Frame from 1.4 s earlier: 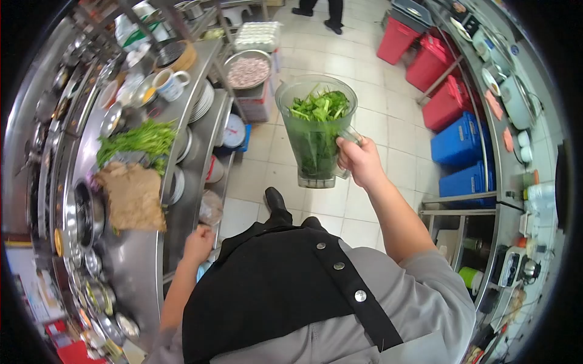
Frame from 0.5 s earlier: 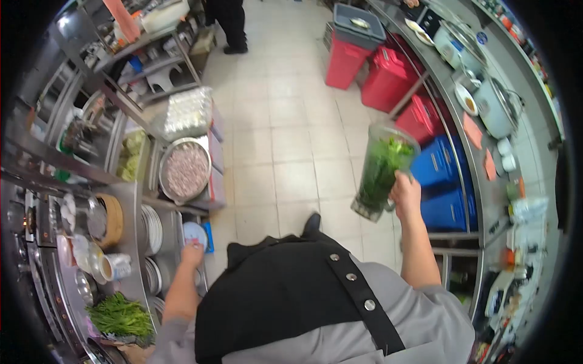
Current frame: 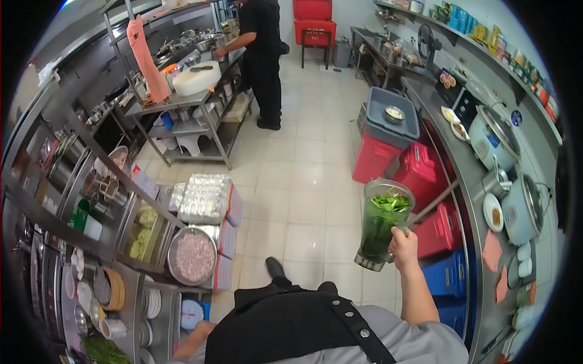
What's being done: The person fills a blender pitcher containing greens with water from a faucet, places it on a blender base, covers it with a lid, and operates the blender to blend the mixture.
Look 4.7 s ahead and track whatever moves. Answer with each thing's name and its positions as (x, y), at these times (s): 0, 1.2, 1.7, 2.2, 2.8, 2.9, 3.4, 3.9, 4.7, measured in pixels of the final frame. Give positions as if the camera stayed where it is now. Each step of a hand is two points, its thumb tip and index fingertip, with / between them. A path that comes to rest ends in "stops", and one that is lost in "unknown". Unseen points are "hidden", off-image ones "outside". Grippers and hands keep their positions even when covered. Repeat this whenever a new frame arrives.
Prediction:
clear blender pitcher with greens: (382, 224) (339, 68) (337, 48) (348, 45) (352, 32) (352, 31) (354, 29) (360, 22) (374, 23)
left hand: (218, 330)/(216, 328) (251, 148)/(248, 154) (270, 109)/(266, 113) (300, 81)/(297, 84) (302, 70)/(301, 72) (300, 67)/(299, 69) (314, 54)/(312, 56) (322, 49)/(321, 51) (352, 30)/(352, 31)
right hand: (394, 228)/(397, 236) (345, 71)/(347, 75) (342, 49)/(343, 50) (353, 45)/(354, 46) (356, 33)/(357, 33) (355, 31)/(357, 31) (358, 30)/(359, 30) (363, 23)/(364, 24) (374, 22)/(373, 23)

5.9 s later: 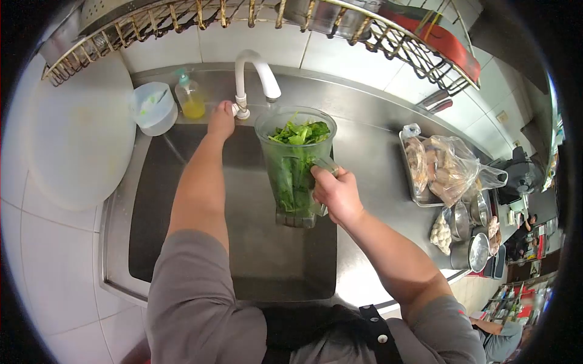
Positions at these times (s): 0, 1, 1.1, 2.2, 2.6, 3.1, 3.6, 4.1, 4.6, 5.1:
clear blender pitcher with greens: (296, 167) (270, 149) (271, 149) (274, 146) (271, 139) (274, 142) (273, 141) (274, 142) (281, 141) (287, 141)
right hand: (313, 169)/(320, 181) (289, 142)/(299, 154) (290, 143)/(300, 154) (297, 143)/(305, 156) (294, 136)/(304, 149) (297, 138)/(306, 152) (296, 137)/(304, 153) (297, 139)/(306, 155) (305, 138)/(313, 150) (311, 137)/(319, 151)

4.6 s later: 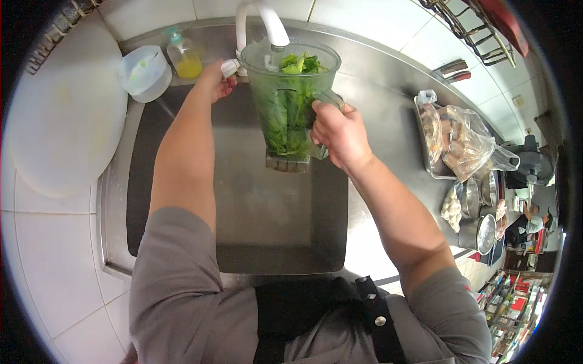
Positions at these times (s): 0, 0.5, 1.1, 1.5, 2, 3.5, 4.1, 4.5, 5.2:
clear blender pitcher with greens: (289, 106) (295, 107) (297, 105) (295, 106) (303, 111) (493, 337) (484, 336) (478, 341) (497, 315)
left hand: (222, 61)/(232, 71) (222, 61)/(232, 70) (221, 61)/(232, 70) (222, 61)/(232, 69) (235, 70)/(223, 64) (470, 311)/(481, 302) (461, 292)/(466, 288) (476, 300)/(479, 299) (481, 282)/(482, 281)
right hand: (315, 103)/(323, 117) (321, 103)/(330, 118) (322, 104)/(332, 121) (320, 108)/(332, 122) (329, 120)/(340, 133) (483, 346)/(477, 349) (477, 347)/(473, 351) (473, 350)/(471, 353) (492, 323)/(491, 326)

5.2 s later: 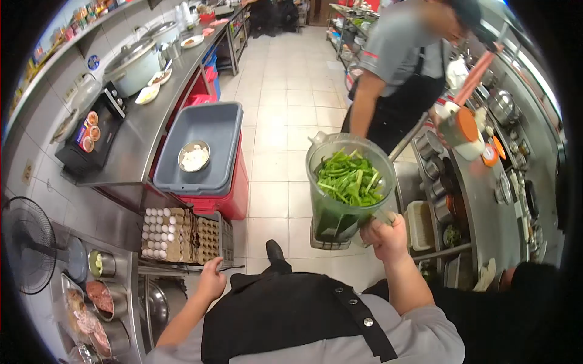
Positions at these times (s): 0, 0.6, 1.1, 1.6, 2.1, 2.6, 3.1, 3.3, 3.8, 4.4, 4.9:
clear blender pitcher with greens: (346, 191) (294, 54) (279, 19) (273, 13) (280, 7) outside outside outside outside outside outside
left hand: (220, 274)/(222, 260) (221, 113)/(224, 100) (206, 77)/(204, 68) (231, 55)/(230, 52) (244, 36)/(243, 34) (241, 28)/(239, 28) (224, 16)/(223, 15) (221, 21)/(218, 21) (220, 21)/(217, 21) (219, 21)/(216, 20) (225, 11)/(220, 9)
right hand: (373, 223)/(381, 236) (315, 54)/(320, 61) (292, 20)/(296, 22) (283, 10)/(286, 12) (288, 5)/(291, 6) outside outside outside outside outside outside

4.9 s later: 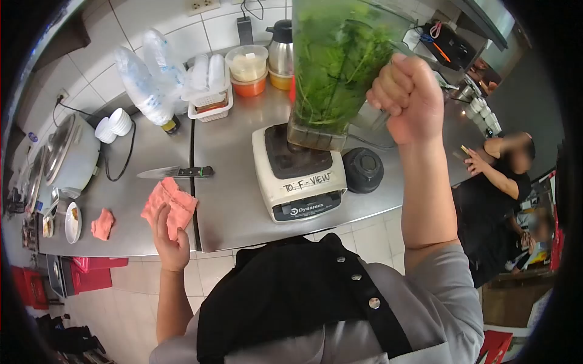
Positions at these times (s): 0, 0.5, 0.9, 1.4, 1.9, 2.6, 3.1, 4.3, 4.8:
clear blender pitcher with greens: (339, 68) (308, 73) (282, 71) (286, 80) (284, 82) (314, 89) (319, 96) (311, 97) (313, 87)
left hand: (176, 230)/(168, 207) (216, 196)/(197, 160) (288, 156)/(274, 116) (293, 163)/(284, 125) (291, 167)/(284, 130) (274, 5)/outside (379, 49)/(359, 17) (343, 55)/(339, 31) outside
right hand: (399, 56)/(415, 91) (369, 55)/(387, 83) (361, 76)/(363, 98) (358, 92)/(365, 113) (355, 97)/(358, 114) (386, 96)/(356, 125) (385, 105)/(362, 131) (380, 103)/(362, 138) (388, 67)/(370, 107)

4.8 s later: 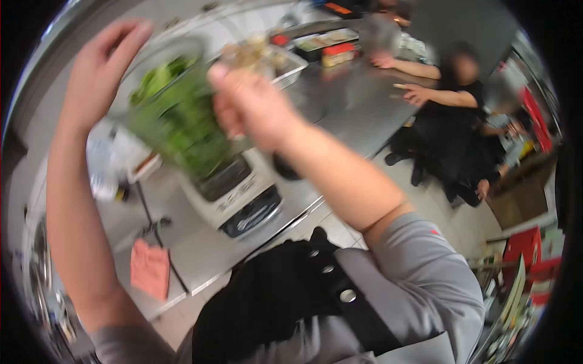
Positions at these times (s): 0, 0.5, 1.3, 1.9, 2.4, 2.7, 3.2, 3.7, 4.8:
clear blender pitcher with greens: (182, 118) (173, 132) (188, 122) stops
black blender lid: (286, 167) (286, 167) (290, 156) (269, 40) (71, 83) (72, 83) (91, 78) (132, 65) (164, 59)
left hand: (141, 35)/(144, 30) (142, 44)/(149, 49) (122, 20)/(126, 25) (114, 18)/(122, 16) (89, 27)/(123, 31) (93, 35)/(120, 32) (97, 43)/(120, 41) (97, 37)/(120, 24) (172, 12)/(175, 13)
right hand: (216, 67)/(226, 110) (217, 72)/(238, 103) (293, 173)/(300, 132) (304, 74)/(299, 9) (110, 84)/(114, 16) (113, 83)/(117, 21) (116, 65)/(124, 19) (104, 45)/(133, 23) (388, 111)/(378, 77)

